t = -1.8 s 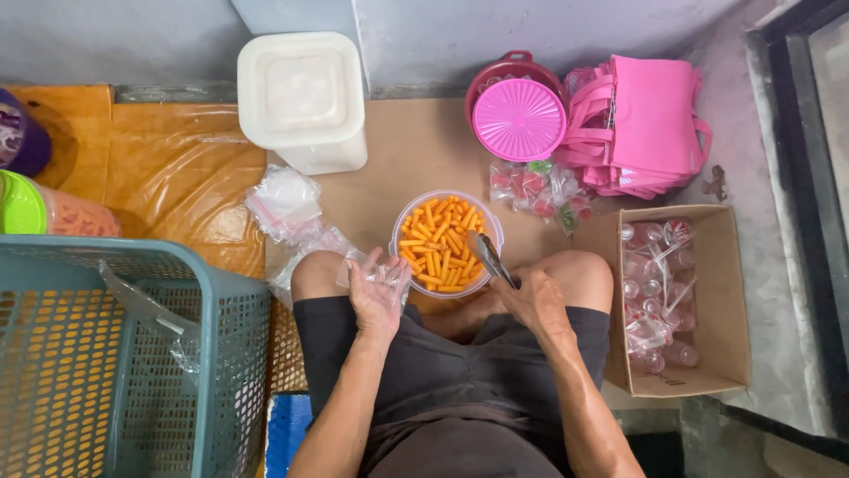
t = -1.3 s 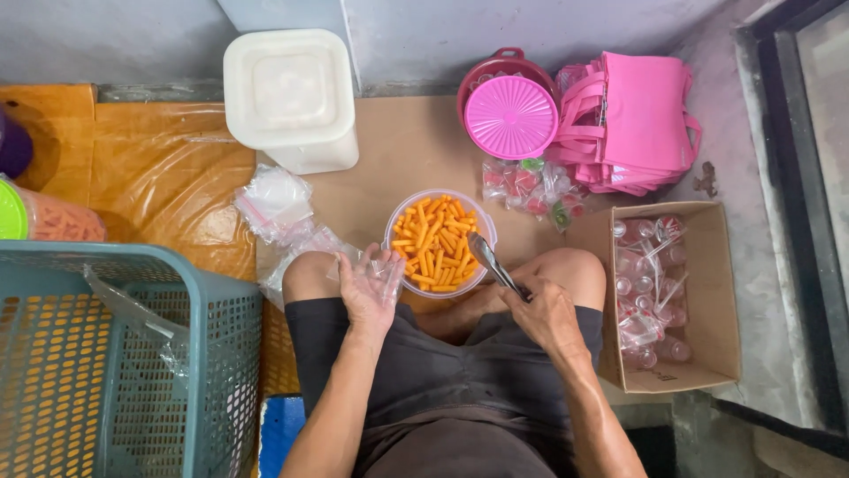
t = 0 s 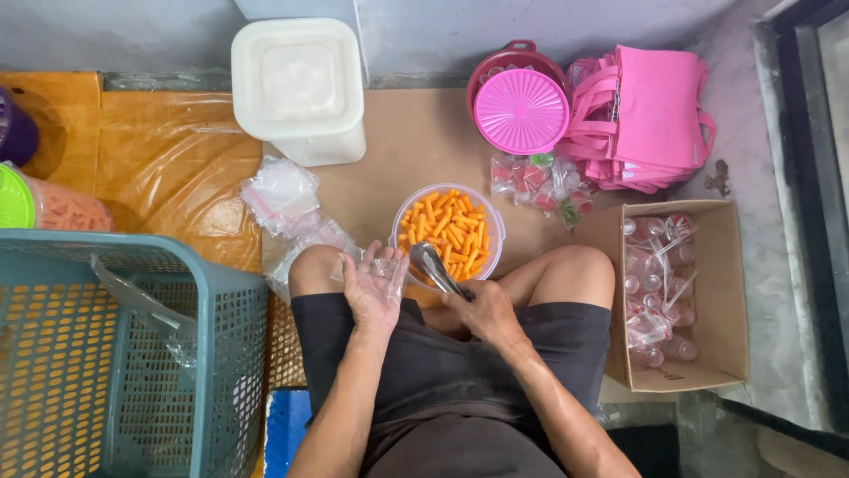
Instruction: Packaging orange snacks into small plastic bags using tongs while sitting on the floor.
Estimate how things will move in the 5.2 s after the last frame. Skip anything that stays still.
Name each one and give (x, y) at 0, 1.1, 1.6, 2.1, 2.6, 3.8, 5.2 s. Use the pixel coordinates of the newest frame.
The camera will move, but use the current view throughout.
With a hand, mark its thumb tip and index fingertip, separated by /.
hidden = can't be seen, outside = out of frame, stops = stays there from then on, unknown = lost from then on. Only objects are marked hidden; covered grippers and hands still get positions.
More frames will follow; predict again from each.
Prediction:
metal tongs: (439, 272) (418, 299) (459, 251) (447, 270) (439, 262) (436, 302) (433, 228)
left hand: (339, 255)/(377, 243) (379, 253)/(387, 245) (373, 249)/(378, 242) (371, 250)/(377, 243) (361, 247)/(373, 241) (385, 255)/(391, 241) (374, 251)/(377, 241)
right hand: (447, 296)/(457, 297) (430, 329)/(437, 298) (467, 279)/(483, 267) (455, 296)/(475, 282) (447, 287)/(461, 277) (442, 326)/(452, 307) (449, 229)/(463, 226)

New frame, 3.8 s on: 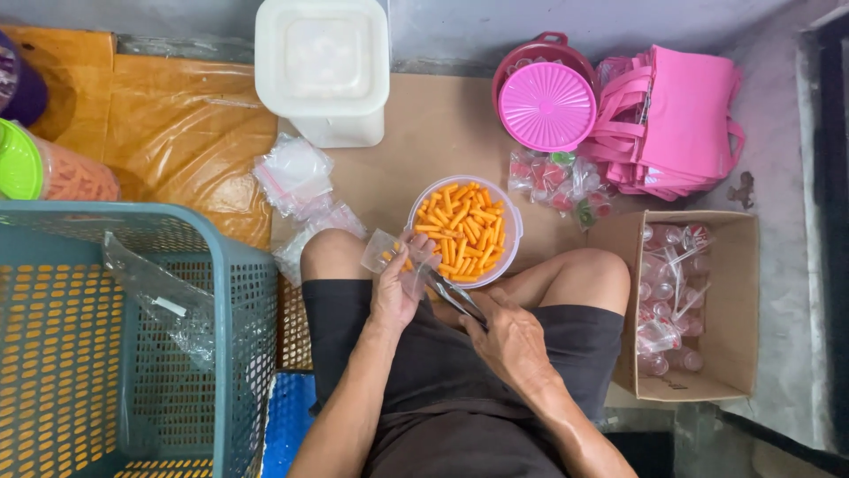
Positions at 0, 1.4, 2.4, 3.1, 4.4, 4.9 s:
metal tongs: (454, 296) (454, 220) (544, 225) (691, 408) (486, 243) (493, 249)
right hand: (459, 321)/(469, 302) (471, 222)/(485, 220) (572, 249)/(573, 235) (718, 444)/(729, 448) (517, 262)/(513, 250) (514, 270)/(518, 255)

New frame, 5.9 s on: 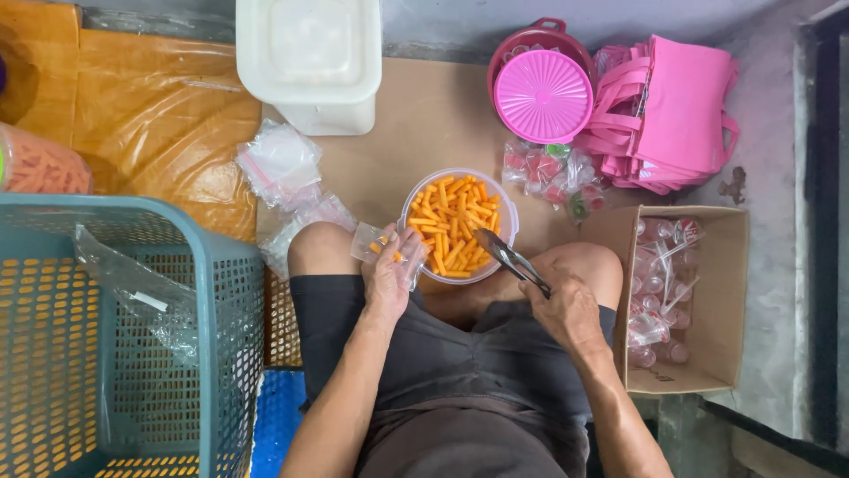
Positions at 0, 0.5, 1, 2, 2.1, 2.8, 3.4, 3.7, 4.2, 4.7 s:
metal tongs: (511, 260) (528, 266) (525, 246) (519, 267) (513, 280) (463, 303) (501, 282) (490, 259) (487, 264) (523, 254)
small clear plastic bag: (386, 251) (384, 251) (385, 251) (383, 250) (382, 251) (406, 258) (386, 256) stops
left hand: (394, 233)/(392, 224) (394, 235)/(393, 225) (394, 235)/(393, 226) (393, 234)/(395, 225) (392, 233)/(398, 226) (421, 246)/(425, 233) (392, 238)/(397, 229) stops
right hand: (520, 285)/(535, 276) (533, 292)/(547, 274) (528, 278)/(550, 250) (519, 290)/(535, 276) (518, 305)/(527, 286) (482, 333)/(476, 325) (518, 309)/(526, 281) (508, 285)/(514, 261) (504, 284)/(510, 268) (530, 283)/(549, 259)

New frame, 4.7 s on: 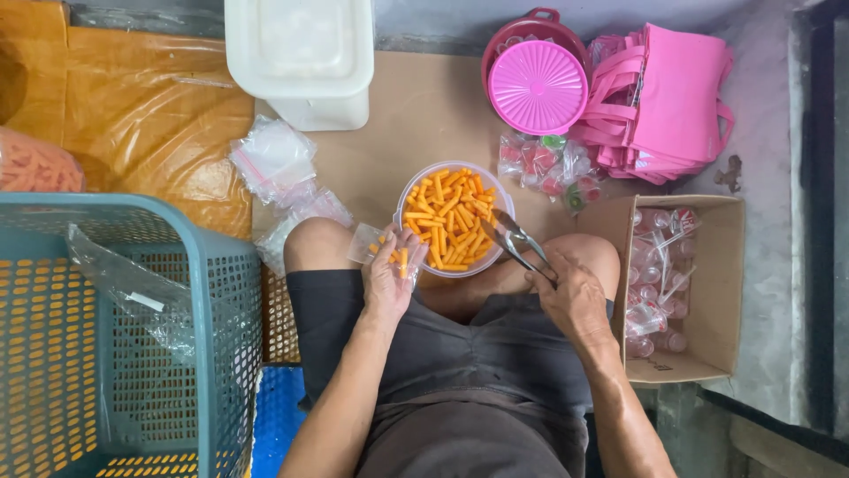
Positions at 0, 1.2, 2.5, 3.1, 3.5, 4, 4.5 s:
metal tongs: (519, 246) (495, 246) (494, 248) (477, 222) (486, 224) stops
small clear plastic bag: (385, 251) (385, 251) (402, 249) (401, 248) (402, 251) (391, 247) (379, 239)
left hand: (390, 233)/(394, 223) (391, 232)/(394, 224) (430, 243)/(428, 241) (435, 241)/(430, 241) (443, 243)/(436, 237) (425, 237)/(422, 234) (402, 231)/(405, 228)
right hand: (526, 275)/(545, 251) (528, 256)/(521, 248) (496, 280)/(509, 259) (455, 252)/(458, 241) (439, 255)/(438, 251) (563, 277)/(556, 287) (595, 351)/(604, 343)

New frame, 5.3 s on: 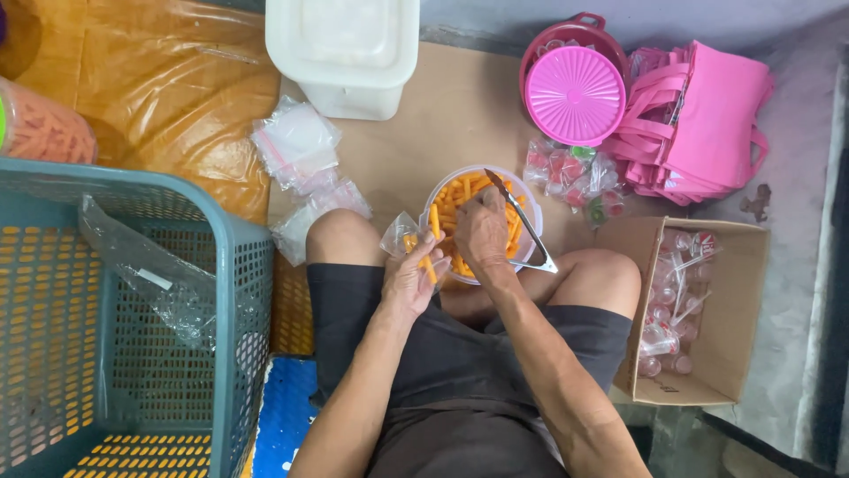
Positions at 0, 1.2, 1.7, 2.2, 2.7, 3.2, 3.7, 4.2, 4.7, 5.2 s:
metal tongs: (520, 228) (520, 228) (520, 228) (520, 228) (520, 228) (520, 228) (520, 228) (520, 228) (516, 235) (532, 263)
small clear plastic bag: (406, 240) (412, 241) (415, 243) (420, 245) (445, 262) (446, 268) (455, 267) (448, 264) (398, 242) (397, 240)
left hand: (436, 234)/(433, 229) (437, 236)/(439, 231) (440, 238)/(442, 233) (446, 243)/(446, 238) (480, 252)/(474, 245) (473, 252)/(461, 239) (463, 257)/(469, 237) (463, 261)/(464, 232) (411, 232)/(414, 216) (409, 228)/(408, 214)
right hand: (461, 216)/(464, 216) (679, 460)/(672, 459) (615, 424)/(594, 444) (588, 343)/(592, 328) (492, 258)/(500, 254) (483, 292)/(492, 297) (486, 290)/(488, 289) (483, 289)/(469, 280) (509, 271)/(535, 232) (531, 291)/(548, 257)

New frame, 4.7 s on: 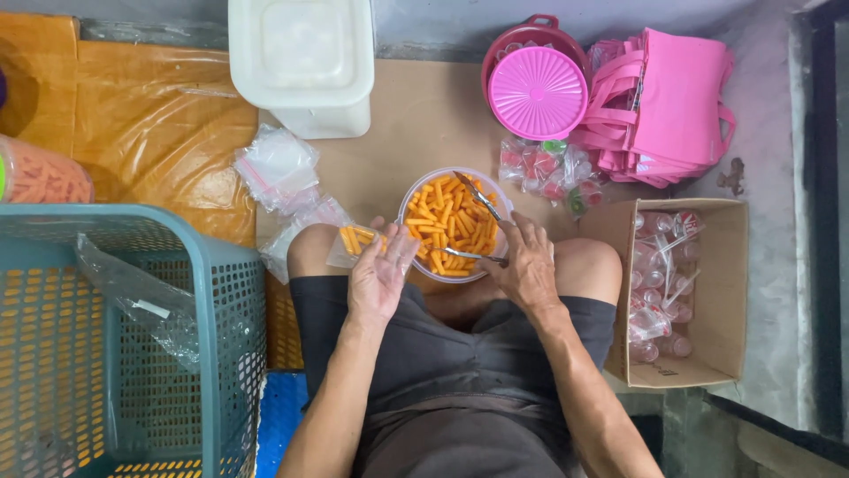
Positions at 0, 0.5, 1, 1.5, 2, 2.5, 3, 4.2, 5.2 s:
metal tongs: (480, 228) (496, 253) (472, 289) (477, 293) (439, 294) (443, 297) (443, 302) (487, 309) (472, 291)
small clear plastic bag: (369, 247) (370, 246) (369, 247) (372, 245) (388, 252) stops
left hand: (380, 236)/(382, 220) (379, 233)/(379, 220) (379, 231)/(379, 221) (377, 229)/(383, 221) (404, 243)/(407, 228) (409, 250)/(411, 230) (398, 243)/(406, 227) (362, 233)/(399, 223) (393, 239)/(403, 223)
right hand: (481, 265)/(501, 225) (502, 282)/(514, 248) (482, 314)/(494, 297) (493, 318)/(500, 299) (451, 317)/(457, 290) (459, 318)/(461, 294) (462, 328)/(466, 294) (506, 332)/(505, 307) (484, 324)/(491, 290)

